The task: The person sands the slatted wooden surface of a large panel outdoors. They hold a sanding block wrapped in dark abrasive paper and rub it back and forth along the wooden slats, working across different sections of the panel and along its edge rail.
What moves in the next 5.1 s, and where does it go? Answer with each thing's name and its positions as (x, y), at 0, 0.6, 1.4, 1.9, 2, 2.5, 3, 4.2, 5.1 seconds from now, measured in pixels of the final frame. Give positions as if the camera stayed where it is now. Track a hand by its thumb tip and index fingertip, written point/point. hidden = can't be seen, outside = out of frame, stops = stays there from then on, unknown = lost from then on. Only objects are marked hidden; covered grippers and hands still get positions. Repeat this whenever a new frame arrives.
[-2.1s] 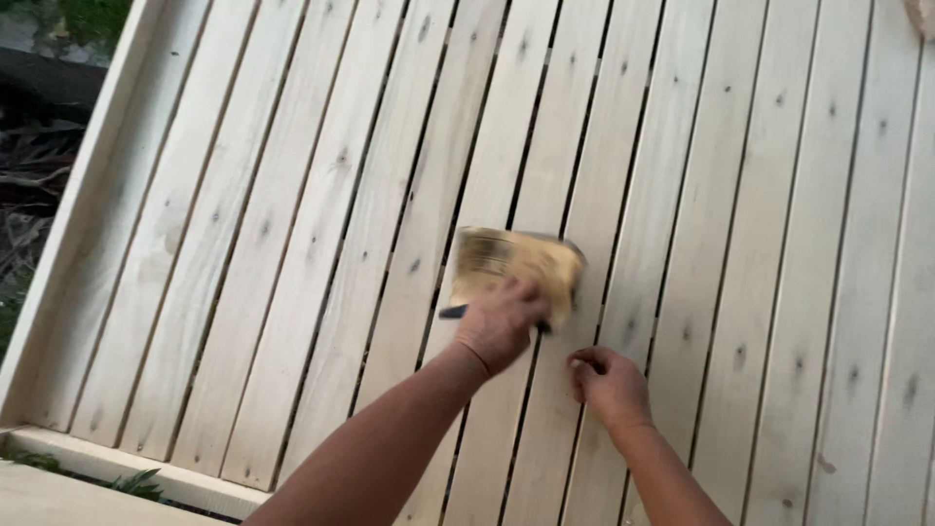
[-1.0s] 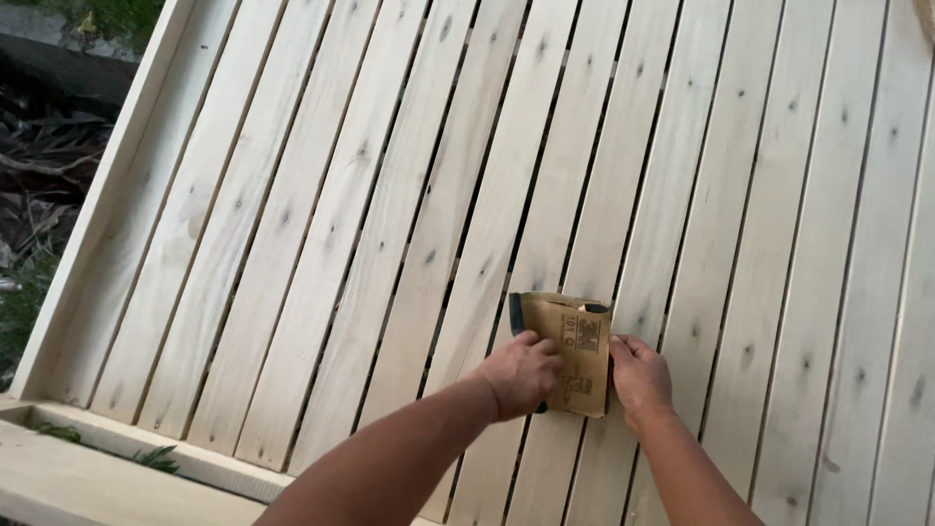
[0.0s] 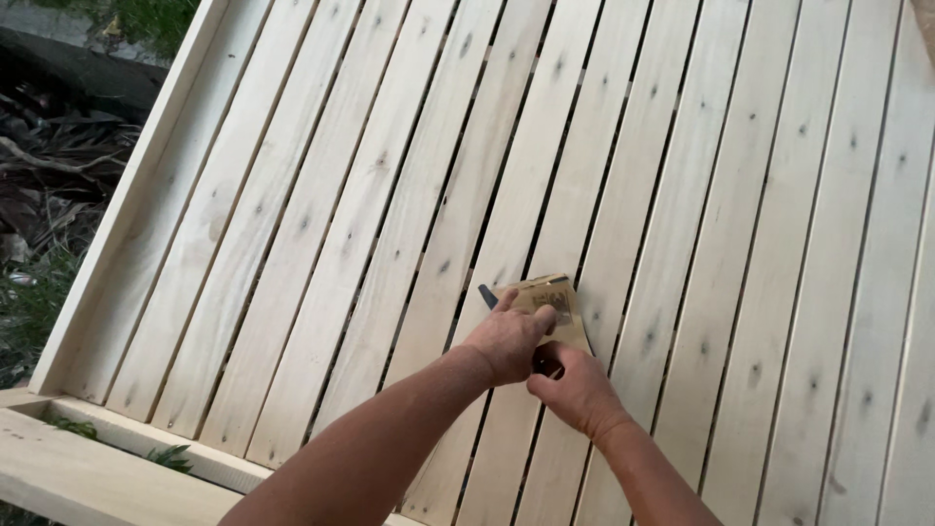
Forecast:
folded tan and black sandpaper: (544, 314) (578, 423) (587, 420) (611, 288) (615, 311) (651, 339) (583, 319) (425, 267) (72, 416)
left hand: (542, 356)/(547, 329) (496, 354)/(514, 320) (498, 345)/(514, 323) (493, 349)/(510, 324) (491, 352)/(510, 325) (492, 346)/(510, 323) (479, 337)/(506, 323) (445, 304)/(475, 274) (117, 468)/(82, 415)
right hand: (529, 383)/(537, 362) (538, 459)/(541, 448) (534, 452)/(551, 443) (592, 329)/(597, 314) (608, 352)/(601, 339) (626, 382)/(634, 359) (572, 373)/(562, 360) (472, 295)/(445, 277) outside/(237, 469)

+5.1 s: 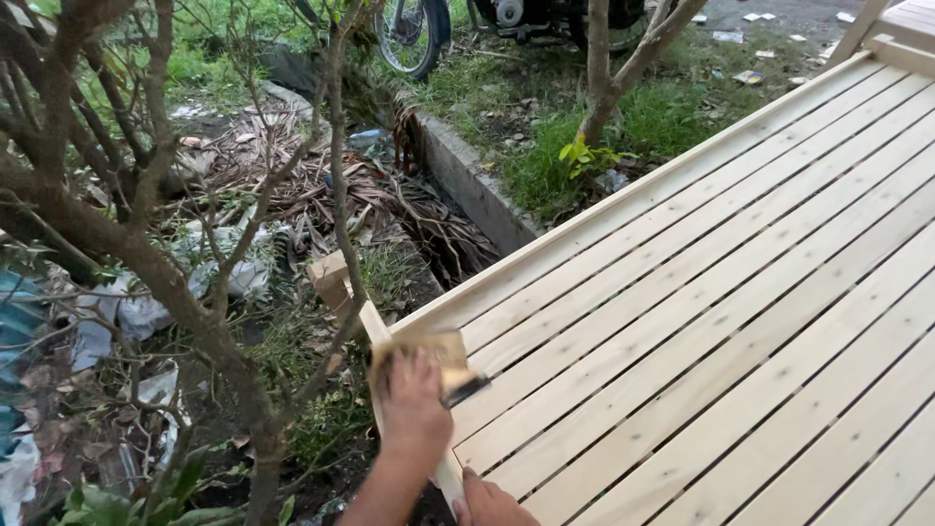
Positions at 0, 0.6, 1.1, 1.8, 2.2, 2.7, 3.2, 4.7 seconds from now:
folded tan and black sandpaper: (431, 365) (397, 321) (384, 344) (436, 426) (419, 387) (443, 419) outside outside
left hand: (430, 405)/(429, 367) (402, 346)/(401, 314) (433, 384)/(425, 377) (440, 448)/(439, 435) (438, 462)/(433, 446) (457, 482)/(445, 448) outside outside
right hand: (448, 493)/(460, 453) (428, 478)/(454, 459) (414, 485)/(437, 473) (508, 492)/(519, 511) outside outside outside outside

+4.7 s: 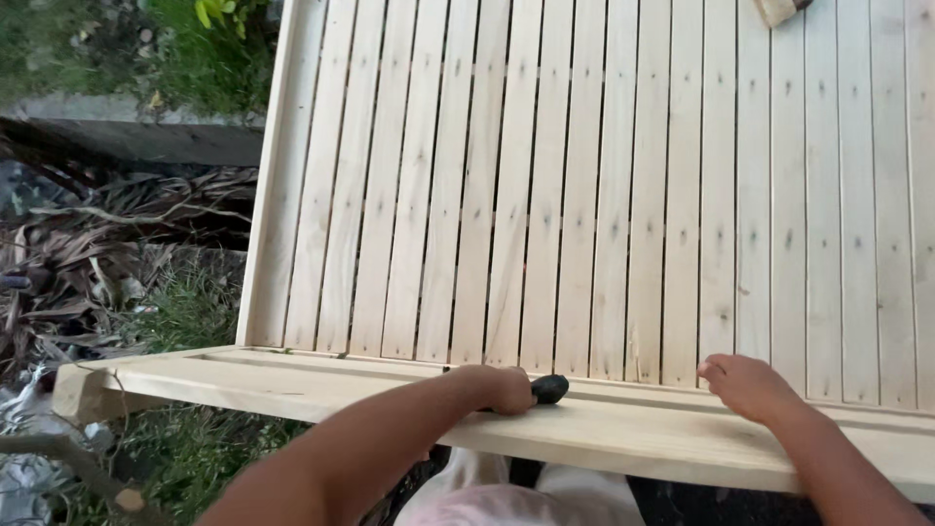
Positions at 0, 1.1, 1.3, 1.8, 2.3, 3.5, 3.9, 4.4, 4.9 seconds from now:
folded tan and black sandpaper: (535, 390) (550, 416) (552, 411) (573, 412) (549, 408) (520, 394) (511, 393) (497, 389) (484, 380)
left hand: (538, 404)/(516, 398) (548, 429)/(525, 430) (551, 423)/(528, 424) (570, 423)/(549, 422) (539, 417)/(515, 413) (513, 403)/(491, 397) (504, 405)/(489, 398) (487, 401)/(476, 395) (472, 391)/(464, 388)
right hand: (698, 365)/(704, 379) (686, 376)/(691, 390) (685, 376)/(687, 388) (683, 372)/(687, 388) (682, 376)/(687, 392) (698, 375)/(704, 388) (658, 369)/(662, 375) (591, 372)/(602, 382) (605, 374)/(615, 386)

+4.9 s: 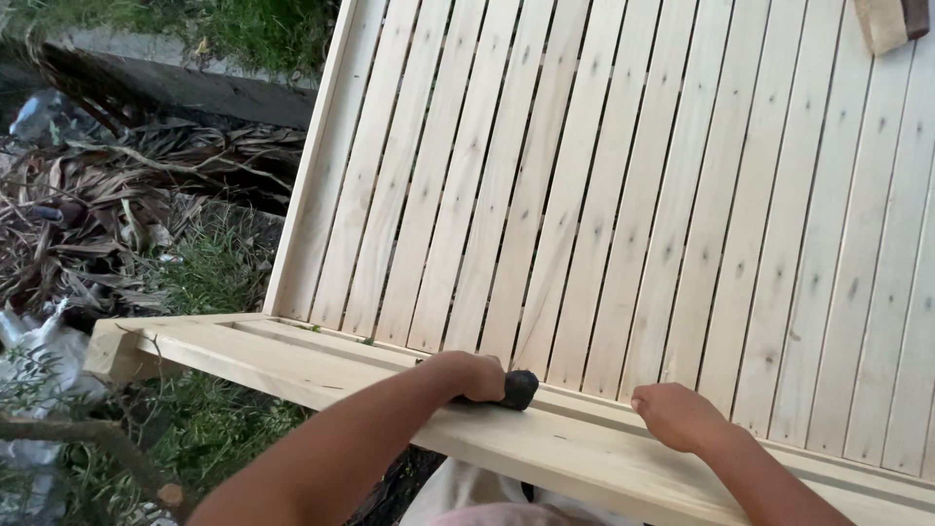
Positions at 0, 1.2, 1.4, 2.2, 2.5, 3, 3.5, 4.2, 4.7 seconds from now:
folded tan and black sandpaper: (510, 387) (459, 389) (407, 363) (465, 386) (480, 380) (486, 382) (509, 385) (524, 393) (458, 388)
left hand: (497, 398)/(487, 391) (441, 397)/(427, 386) (399, 372)/(393, 370) (450, 391)/(446, 379) (464, 385)/(459, 381) (487, 394)/(478, 389) (504, 395)/(495, 386) (512, 398)/(501, 382) (443, 396)/(440, 385)
right hand: (637, 400)/(644, 414) (635, 399)/(643, 414) (633, 398)/(639, 411) (635, 403)/(640, 412) (633, 403)/(638, 414) (630, 400)/(634, 412) (621, 397)/(626, 404) (611, 392)/(619, 405) (518, 364)/(524, 373)

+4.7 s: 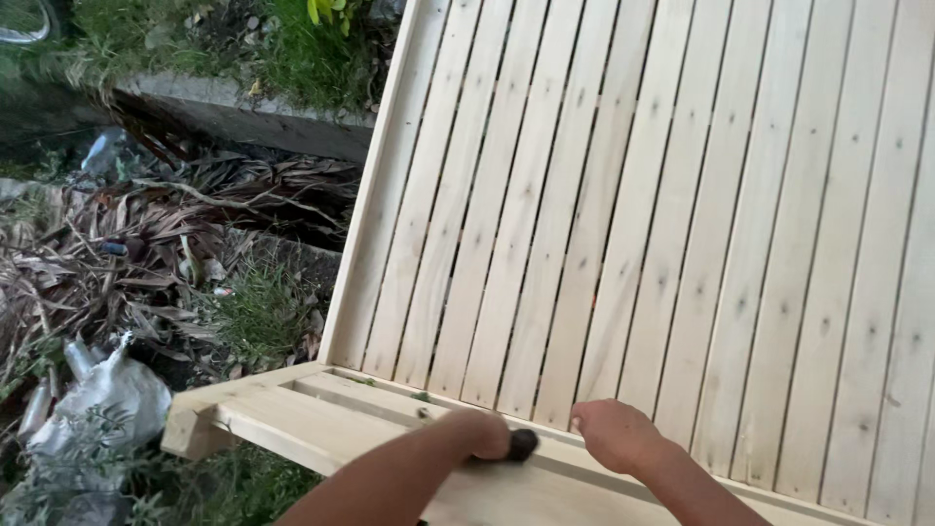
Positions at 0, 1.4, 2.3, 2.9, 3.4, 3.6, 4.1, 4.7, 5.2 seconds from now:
folded tan and black sandpaper: (513, 443) (425, 423) (479, 450) (546, 463) (513, 451) (523, 461) (588, 481) (644, 477) (666, 478)
left hand: (498, 453)/(493, 438) (386, 441)/(391, 432) (463, 466)/(456, 455) (531, 470)/(520, 457) (506, 463)/(482, 455) (521, 475)/(495, 461) (584, 500)/(554, 482) (640, 490)/(614, 468) (659, 494)/(630, 472)
right hand: (581, 426)/(586, 434) (578, 425)/(581, 433) (585, 427)/(590, 436) (611, 435)/(617, 447) (645, 443)/(649, 458) (662, 449)/(665, 462) (711, 453)/(713, 467) (755, 460)/(757, 475) (736, 451)/(729, 460)

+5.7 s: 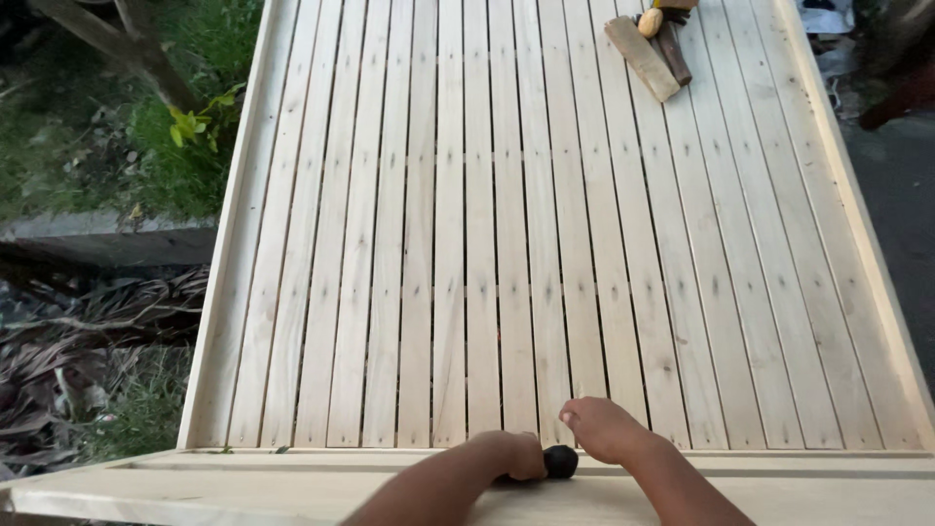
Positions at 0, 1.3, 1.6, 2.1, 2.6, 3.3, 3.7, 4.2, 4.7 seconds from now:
folded tan and black sandpaper: (551, 462) (405, 459) (369, 465) (264, 476) (194, 476) (378, 464) (511, 470) (542, 481) (544, 490)
left hand: (548, 483)/(527, 470) (406, 470)/(394, 461) (377, 484)/(374, 469) (283, 498)/(283, 491) (246, 483)/(241, 487) (398, 478)/(369, 482) (517, 487)/(489, 492) (541, 495)/(512, 482) (542, 506)/(517, 505)
right hand: (567, 413)/(570, 429) (517, 396)/(531, 414) (486, 410)/(494, 421) (449, 405)/(458, 415) (472, 401)/(479, 411) (637, 419)/(641, 430) (644, 413)/(646, 423) (636, 420)/(636, 429) (641, 431)/(650, 445)

